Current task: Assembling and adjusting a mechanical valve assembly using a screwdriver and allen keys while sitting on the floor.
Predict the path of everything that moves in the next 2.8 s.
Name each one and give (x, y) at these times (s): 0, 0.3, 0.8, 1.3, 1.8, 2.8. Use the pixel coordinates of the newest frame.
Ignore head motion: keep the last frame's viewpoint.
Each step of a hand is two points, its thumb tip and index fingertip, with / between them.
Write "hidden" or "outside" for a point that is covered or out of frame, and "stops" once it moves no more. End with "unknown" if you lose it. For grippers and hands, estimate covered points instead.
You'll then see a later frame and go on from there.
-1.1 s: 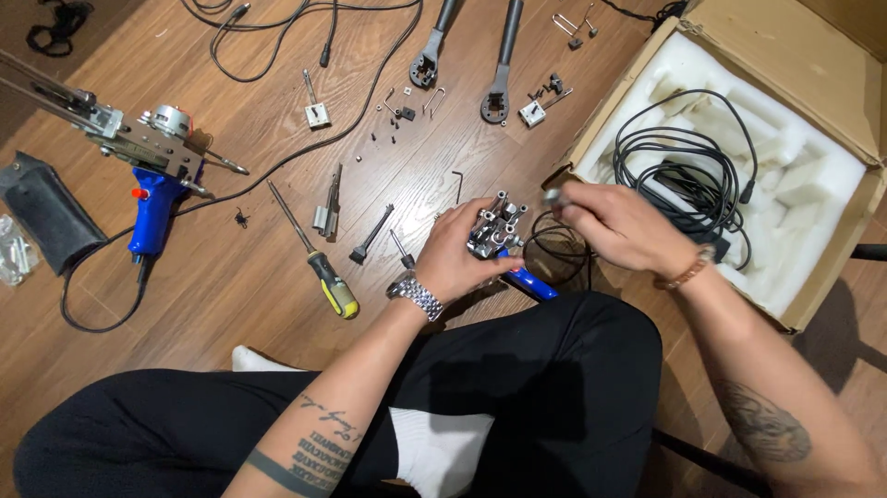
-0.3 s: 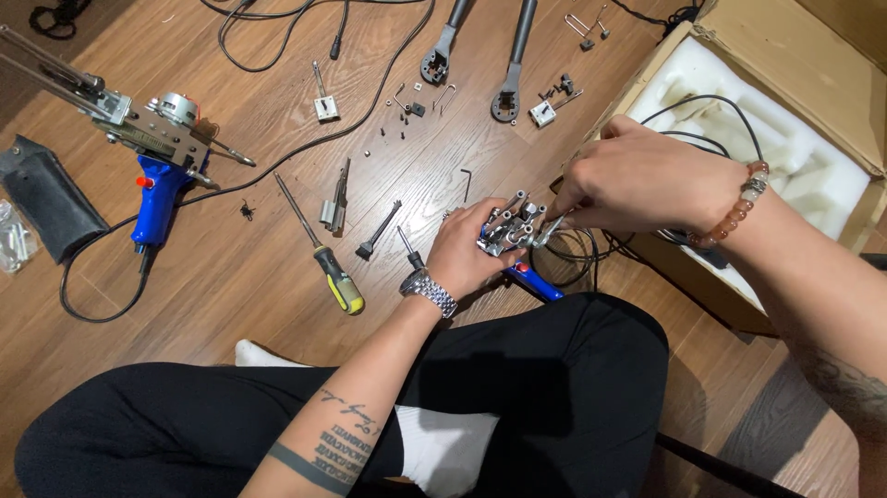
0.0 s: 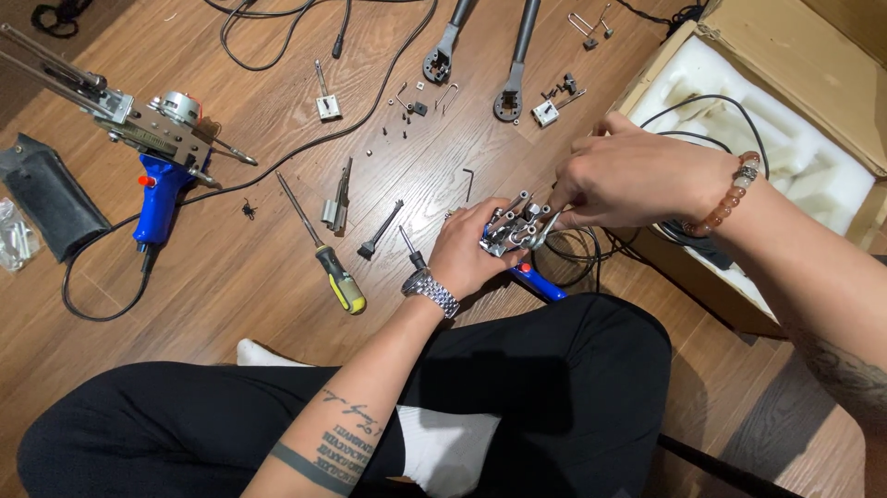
metal mechanical assembly with blue handle: (516, 238) (516, 237) (515, 238) (514, 240) (513, 239) (496, 241)
small silver wrench: (546, 228) (546, 228) (550, 223) (547, 226) (546, 230) (520, 179)
left hand: (520, 260)/(510, 209) (521, 259)/(511, 206) (522, 257)/(512, 205) (520, 260)/(513, 207) (520, 260)/(514, 209) (498, 274)/(462, 191)
right hand: (557, 232)/(578, 228) (552, 235)/(556, 234) (546, 246)/(553, 233) (544, 251)/(546, 238) (542, 253)/(542, 243) (531, 206)/(532, 209)

